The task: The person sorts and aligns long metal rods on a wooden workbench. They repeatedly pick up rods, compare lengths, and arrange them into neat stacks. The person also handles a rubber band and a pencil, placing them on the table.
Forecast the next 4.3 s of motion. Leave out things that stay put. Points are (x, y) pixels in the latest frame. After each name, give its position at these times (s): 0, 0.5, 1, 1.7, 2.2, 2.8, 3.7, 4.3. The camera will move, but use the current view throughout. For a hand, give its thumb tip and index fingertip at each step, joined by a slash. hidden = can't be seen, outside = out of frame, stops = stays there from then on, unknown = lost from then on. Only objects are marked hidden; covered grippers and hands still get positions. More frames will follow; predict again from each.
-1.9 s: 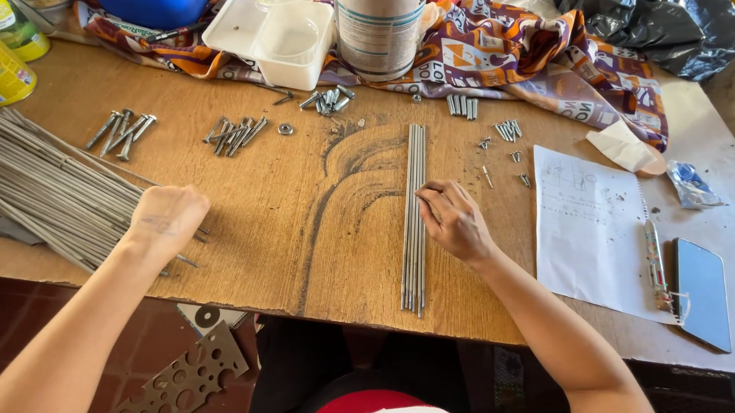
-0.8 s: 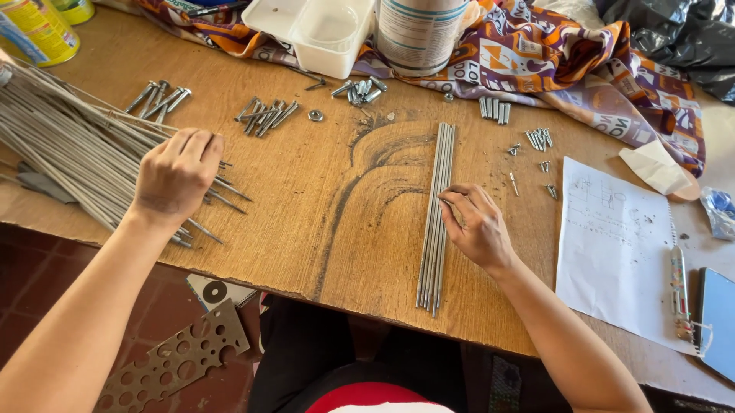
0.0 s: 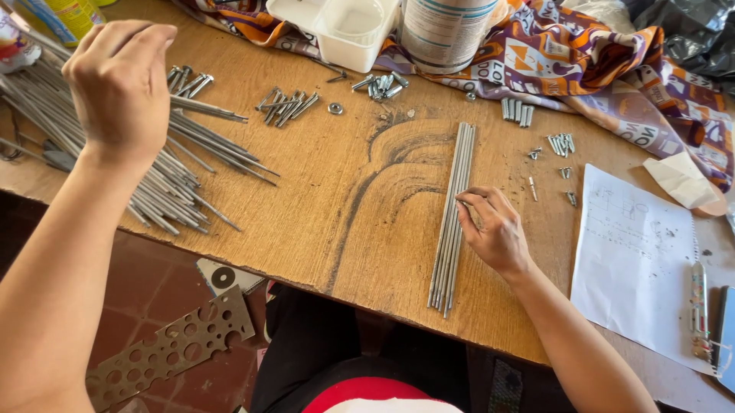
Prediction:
bundle of metal rods: (178, 123) (178, 123) (166, 97) (147, 60) (361, 90) (391, 120) (383, 128) (378, 134)
rubber band: hidden hidden hidden hidden (362, 82) (392, 116) (386, 114) (380, 116)
long metal rod: (55, 46) hidden hidden (197, 108) (373, 90) (409, 115) (531, 151) (457, 213)
left hand: (165, 28)/(169, 28) (199, 52)/(211, 54) (180, 103)/(194, 102) (286, 187)/(299, 187) (388, 108)/(392, 101) (412, 142)/(411, 145) (396, 134)/(411, 133) (390, 132)/(405, 131)
right hand: (459, 208)/(458, 197) (329, 167)/(330, 146) (186, 102)/(191, 102) (204, 103)/(216, 99) (377, 143)/(376, 140) (454, 112)/(452, 108) (528, 124)/(524, 134) (462, 188)/(457, 188)

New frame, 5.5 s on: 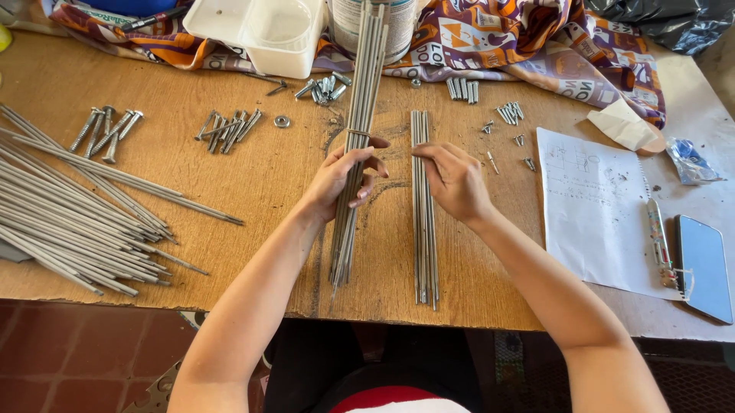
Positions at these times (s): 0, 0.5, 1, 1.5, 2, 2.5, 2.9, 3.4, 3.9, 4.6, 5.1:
bundle of metal rods: (357, 147) (372, 158) (389, 168) (393, 175) (361, 157) (361, 157) (363, 158) (384, 179) (389, 185) (394, 164) (374, 158)
rubber band: (358, 133) (373, 147) (393, 154) (397, 164) (367, 134) (364, 135) (367, 138) (392, 159) (401, 164) (406, 140) (381, 133)
long metal rod: hidden (388, 144) (442, 102) (563, 73) (442, 188) (433, 207) (435, 207) hidden hidden hidden hidden
long metal rod: hidden hidden hidden hidden hidden hidden hidden hidden (401, 176) (459, 68) (506, 120)
left hand: (370, 153)/(384, 146) (387, 166)/(394, 168) (397, 181)/(413, 186) (402, 191)/(413, 202) (376, 159)/(389, 161) (372, 159)/(386, 157) (383, 163)/(389, 162) (406, 185)/(408, 189) (410, 191)/(413, 198) (402, 174)/(412, 194) (386, 163)/(398, 179)
right hand: (423, 159)/(411, 158) (391, 127)/(393, 131) (459, 80)/(459, 84) (630, 38)/(626, 38) (438, 151)/(443, 149) (427, 166)/(434, 168) (425, 163)/(432, 166) (404, 148)/(404, 151) (415, 145)/(416, 153) outside/(483, 8) (467, 82)/(473, 88)

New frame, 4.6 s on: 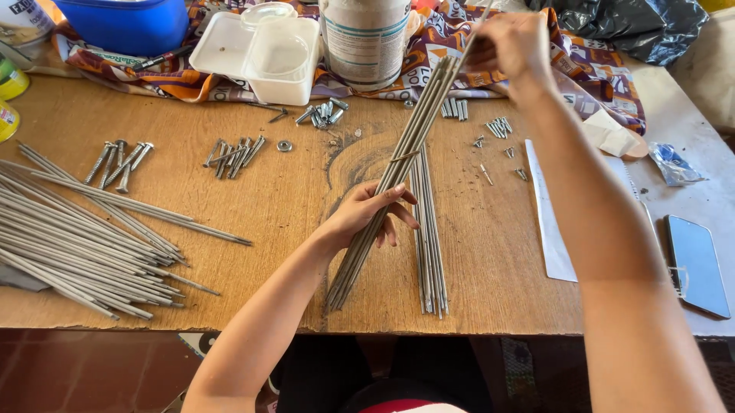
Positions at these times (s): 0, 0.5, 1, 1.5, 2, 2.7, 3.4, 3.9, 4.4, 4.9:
bundle of metal rods: (394, 179) (375, 174) (374, 182) (375, 187) (375, 195) (399, 210) (387, 197) (354, 183) (360, 188) (376, 199)
rubber band: (404, 156) (381, 150) (381, 156) (385, 157) (388, 162) (506, 159) (598, 158) stops
long metal rod: (448, 89) (495, 134) (433, 219) hidden hidden hidden hidden hidden hidden hidden
long metal rod: hidden hidden hidden hidden hidden hidden (408, 189) (441, 201) (435, 219) hidden
left hand: (402, 187)/(412, 206) (386, 179)/(398, 193) (389, 178)/(397, 193) (393, 188)/(400, 197) (392, 198)/(398, 199) (416, 217)/(422, 229) (407, 202)/(412, 203) (372, 175)/(378, 174) (379, 180)/(384, 182) (392, 185)/(402, 194)
right hand: (472, 26)/(466, 37) (456, 101)/(462, 106) (420, 176)/(427, 182) (422, 149)/(429, 151) (396, 162)/(396, 160) (623, 110)/(632, 102) (413, 182)/(412, 183) (445, 173)/(444, 174) (423, 200)/(433, 201) (424, 183)/(421, 189)

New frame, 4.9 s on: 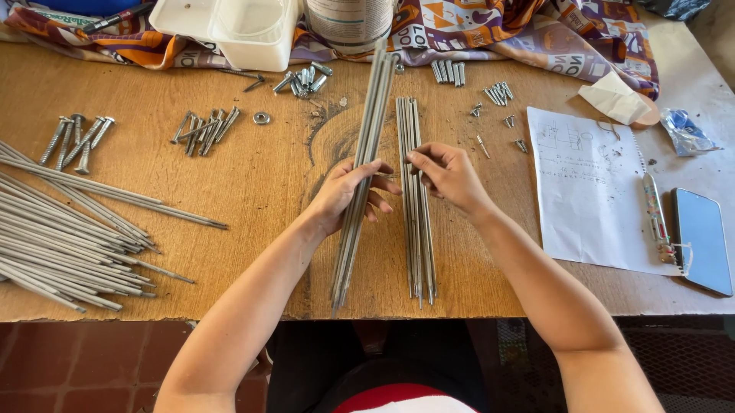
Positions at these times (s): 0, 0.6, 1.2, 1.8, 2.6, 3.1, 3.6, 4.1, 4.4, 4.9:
bundle of metal rods: (362, 178) (366, 183) (352, 177) (355, 170) (378, 185) (358, 177) (358, 174) (361, 173) (363, 173) (382, 185)
long metal rod: hidden (427, 149) (424, 196) (424, 197) hidden hidden hidden hidden hidden hidden
long metal rod: hidden hidden hidden hidden (396, 171) (435, 178) (423, 196) (425, 198) hidden hidden
left hand: (379, 162)/(391, 172) (386, 171)/(396, 181) (366, 159)/(374, 169) (367, 157)/(381, 163) (391, 174)/(406, 186) (370, 160)/(382, 172) (369, 159)/(378, 168) (370, 161)/(381, 167) (380, 167)/(385, 170) (402, 182)/(404, 187)
right hand: (414, 159)/(412, 165) (438, 134)/(431, 141) (417, 163)/(422, 165) (412, 170)/(421, 171) (400, 162)/(398, 169) (430, 147)/(432, 153) (410, 170)/(416, 174) (408, 175)/(419, 174) (413, 167)/(419, 167) (394, 169)/(394, 172)

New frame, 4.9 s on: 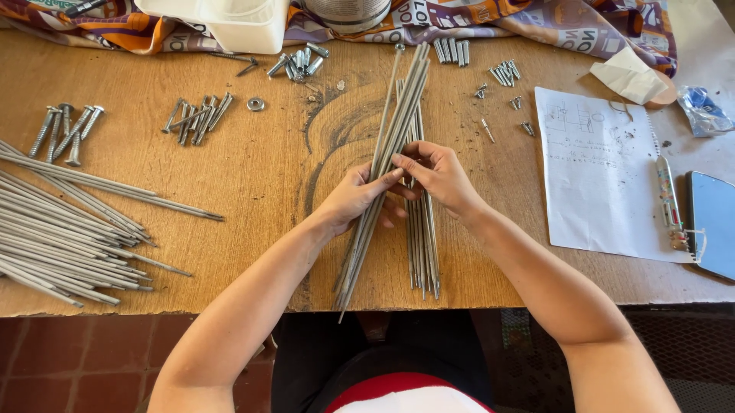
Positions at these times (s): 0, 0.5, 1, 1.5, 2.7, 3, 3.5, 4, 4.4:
bundle of metal rods: (381, 174) (375, 174) (372, 170) (373, 171) (371, 173) (369, 170) (367, 166) (381, 178) (370, 169)
long metal rod: (390, 174) (422, 162) (438, 184) hidden hidden hidden hidden hidden hidden
left hand: (402, 171)/(405, 175) (392, 164)/(401, 172) (382, 163)/(394, 168) (393, 171)/(395, 166) (383, 161)/(394, 165) (377, 156)/(391, 162) (381, 157)/(389, 157) (402, 176)/(403, 170) (386, 158)/(396, 160)
right hand: (394, 157)/(394, 159) (447, 120)/(444, 129) (432, 146)/(436, 143) (421, 140)/(420, 136) (442, 150)/(447, 153) (427, 158)/(436, 159) (428, 145)/(433, 147) (397, 151)/(399, 155) (440, 124)/(439, 127)

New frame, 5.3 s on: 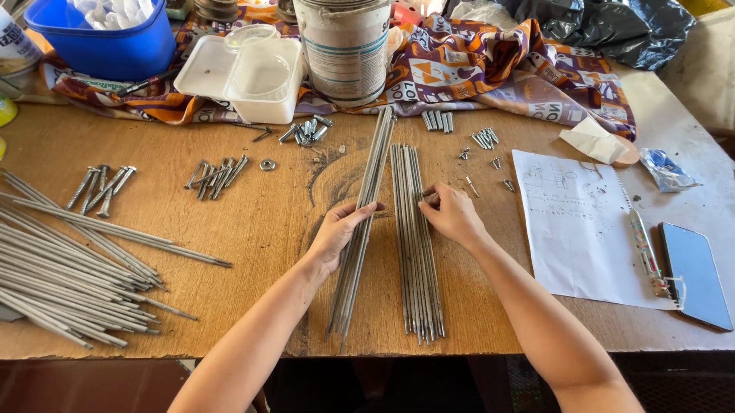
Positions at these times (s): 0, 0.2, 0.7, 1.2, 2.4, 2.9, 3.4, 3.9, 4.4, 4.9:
long metal rod: hidden (373, 224) (381, 231) (406, 227) hidden hidden hidden hidden hidden hidden
long metal rod: hidden hidden hidden hidden hidden (396, 220) (441, 227) (434, 236) hidden hidden
long metal rod: hidden hidden hidden hidden hidden hidden hidden hidden (379, 226) (391, 213)
left hand: (375, 204)/(377, 205) (374, 203)/(371, 207) (388, 214)/(383, 215) (376, 206)/(371, 209) (381, 214)/(388, 213) (383, 218)/(386, 222) (381, 212)/(386, 214) (381, 212)/(385, 214) (382, 213)/(390, 218) (375, 209)/(384, 217)
right hand: (419, 206)/(423, 199) (417, 201)/(424, 193) (386, 212)/(385, 210) (415, 190)/(413, 191) (413, 194)/(412, 194) (408, 195)/(402, 200) (435, 206)/(438, 210) (424, 204)/(434, 210) (390, 206)/(385, 213) (403, 202)/(395, 207)

